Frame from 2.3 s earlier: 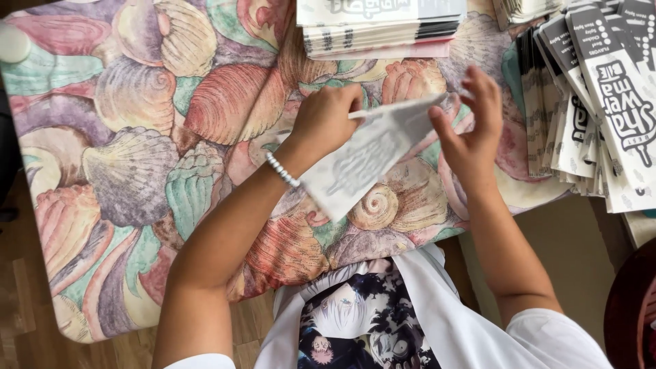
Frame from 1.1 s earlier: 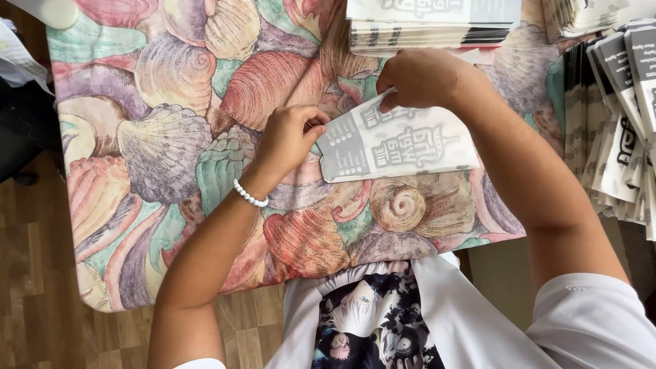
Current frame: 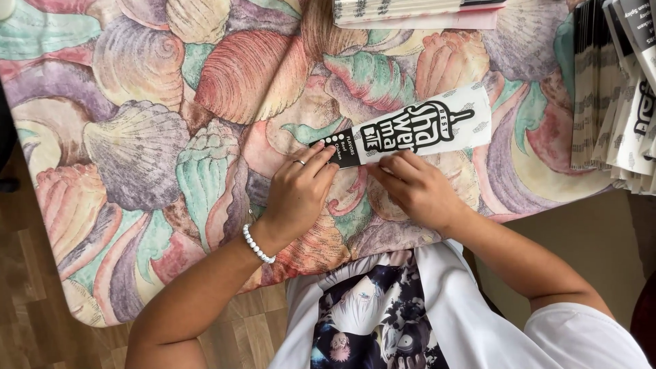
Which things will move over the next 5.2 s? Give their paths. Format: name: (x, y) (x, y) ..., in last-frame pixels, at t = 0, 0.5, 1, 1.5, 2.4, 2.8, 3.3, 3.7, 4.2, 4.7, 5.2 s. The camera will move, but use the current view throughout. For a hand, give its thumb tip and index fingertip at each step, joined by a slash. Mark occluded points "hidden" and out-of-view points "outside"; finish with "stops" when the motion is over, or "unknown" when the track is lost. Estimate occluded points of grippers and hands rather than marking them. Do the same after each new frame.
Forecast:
left hand: (334, 171)/(335, 168) (335, 175)/(338, 169) (330, 177)/(339, 173) (330, 174)/(340, 170) (324, 171)/(338, 158) (327, 173)/(337, 157) (328, 170)/(336, 159) (325, 172)/(334, 162) (326, 174)/(360, 159) (323, 176)/(359, 160) (334, 184)/(350, 163)
right hand: (376, 174)/(370, 170) (370, 163)/(368, 162) (376, 164)/(373, 162) (393, 162)/(388, 159) (451, 148)/(444, 146) (462, 146)/(454, 144) (410, 141)/(404, 139) (366, 130)/(364, 134) (474, 83)/(463, 92) (419, 161)/(409, 149) (450, 148)/(444, 145)

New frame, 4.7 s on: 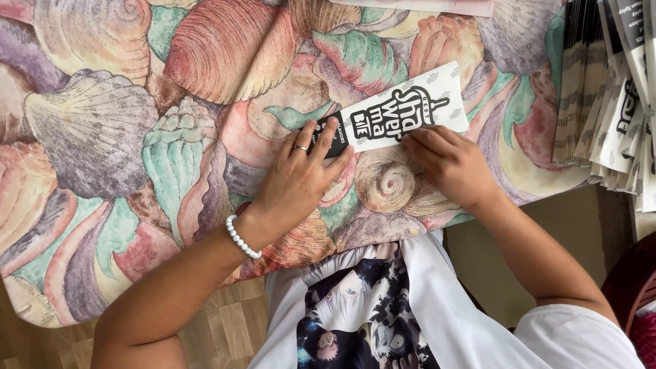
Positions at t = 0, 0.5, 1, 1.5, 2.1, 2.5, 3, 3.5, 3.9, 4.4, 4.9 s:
printed shawarma paper wrapper: (390, 115) (390, 115) (390, 116) (391, 115) (388, 115) (389, 116) (384, 116) (387, 116) (380, 129) (423, 151) (422, 147)
left hand: (311, 165)/(350, 149) (322, 173)/(340, 152) (317, 165)/(340, 150) (326, 171)/(348, 152) (321, 168)/(352, 150) (316, 171)/(338, 147) (317, 160)/(333, 143) (343, 125)/(335, 111) (319, 131)/(315, 130) (404, 139)/(390, 130) (369, 134)/(331, 152)
right hand: (411, 152)/(402, 139) (443, 140)/(437, 136) (418, 126)/(405, 120) (435, 92)/(423, 85) (419, 153)/(417, 144) (427, 141)/(428, 133) (398, 102)/(396, 93) (429, 86)/(438, 68) (469, 119)/(469, 120) (457, 148)/(479, 156) (497, 154)/(525, 109)

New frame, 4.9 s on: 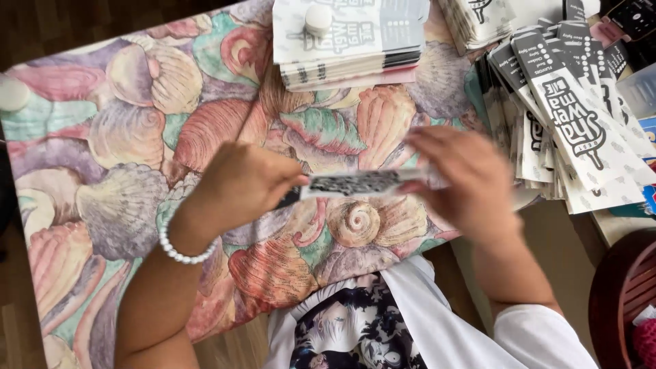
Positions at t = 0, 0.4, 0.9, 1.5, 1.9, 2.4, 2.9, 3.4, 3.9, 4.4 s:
printed shawarma paper wrapper: (357, 183) (388, 186) (569, 123) stops
printed shawarma paper wrapper: (348, 28) (348, 28) (348, 28) (344, 4) (345, 11) (348, 11) (351, 12) (351, 15) (350, 11) (354, 10)
left hand: (307, 178)/(281, 194) (262, 191)/(254, 203) (306, 88)/(294, 48) (287, 47)/(284, 51) (289, 45)/(274, 32) (292, 48)/(289, 44) (292, 45)/(283, 29) (294, 52)/(279, 23) (292, 51)/(286, 20) (281, 47)/(280, 7)
right hand: (400, 179)/(409, 145) (415, 168)/(418, 171) (590, 84)/(626, 66) (312, 56)/(312, 47) (312, 51)/(317, 48) (327, 38)/(322, 40) (302, 51)/(309, 47) (309, 38)/(313, 47) (311, 42)/(314, 44) (307, 49)/(316, 48)

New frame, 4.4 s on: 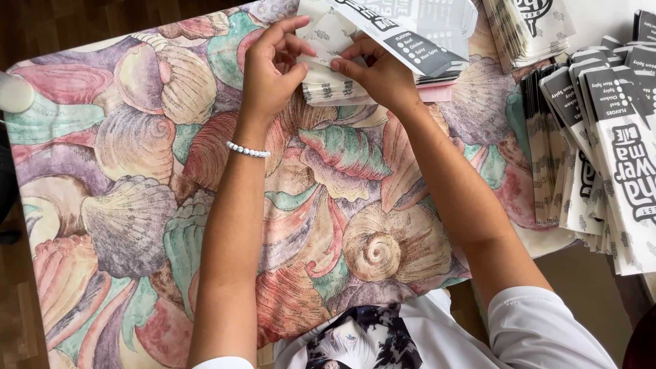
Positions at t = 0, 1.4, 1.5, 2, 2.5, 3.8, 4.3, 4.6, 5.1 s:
printed shawarma paper wrapper: (390, 23) outside outside (336, 99) (333, 120) (331, 119) (335, 140) (327, 117) (336, 113)
left hand: (305, 65)/(307, 21) outside outside (285, 155)/(280, 148) (268, 141)/(246, 113) (276, 145)/(270, 122) (277, 152)/(280, 136) (268, 144)/(271, 133) (281, 148)/(282, 136)
right hand: (333, 64)/(343, 63) (335, 42)/(349, 29) (344, 41)/(355, 35) (398, 89)/(398, 76) (384, 107)/(393, 101) (390, 117)/(401, 75) (391, 115)/(395, 81) (387, 117)/(391, 99) (390, 117)/(404, 80)

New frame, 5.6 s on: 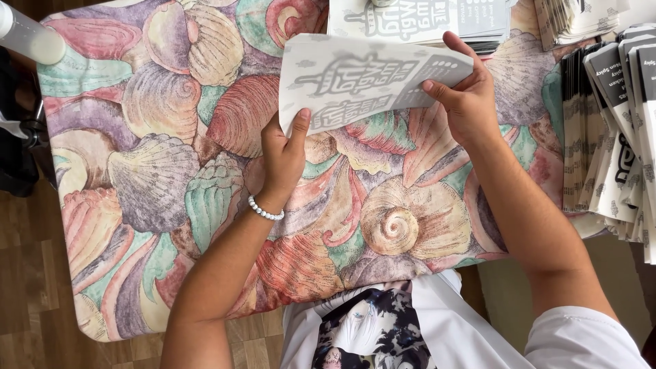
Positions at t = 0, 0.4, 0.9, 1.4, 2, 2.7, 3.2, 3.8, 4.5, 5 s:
printed shawarma paper wrapper: (367, 82) (373, 88) (363, 94) (362, 116) (361, 205) (364, 207) (360, 208) (358, 209) (364, 215) (374, 207)
left hand: (305, 113)/(309, 101) (311, 116)/(315, 104) (320, 119)/(326, 111) (321, 153)/(308, 174) (300, 156)/(305, 149) (297, 161)/(297, 162) (295, 162)/(301, 168) (299, 161)/(300, 171) (310, 180)/(325, 164) (316, 186)/(331, 163)
right hand: (424, 88)/(445, 37) (424, 89)/(429, 69) (412, 81)/(425, 46) (416, 71)/(413, 78) (358, 149)/(354, 147) (362, 151)/(368, 154) (362, 159)/(350, 159) (358, 160)/(336, 162) (359, 162)/(340, 163) (406, 146)/(404, 153)

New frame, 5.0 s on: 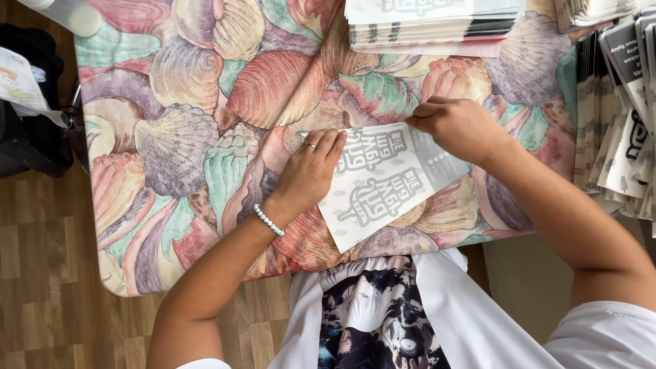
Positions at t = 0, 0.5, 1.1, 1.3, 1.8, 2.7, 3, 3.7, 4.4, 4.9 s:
printed shawarma paper wrapper: (385, 179) (385, 179) (384, 180) (386, 179) (387, 177) (383, 178) (380, 178) (376, 177) (400, 167) (392, 85)
left hand: (329, 158)/(345, 135) (331, 155)/(348, 129) (342, 151)/(366, 131) (342, 151)/(367, 130) (347, 152)/(367, 128) (327, 155)/(339, 132) (327, 153)/(337, 131) (333, 147)/(335, 134) (388, 139)/(386, 127) (354, 111)/(358, 104)
right hand: (418, 120)/(416, 127) (424, 127)/(417, 129) (421, 134)/(402, 130) (432, 131)/(423, 129) (432, 133)/(423, 130) (386, 139)/(383, 139) (426, 133)/(426, 133) (440, 131)/(436, 130) (470, 135)/(516, 99) (428, 110)/(430, 109)

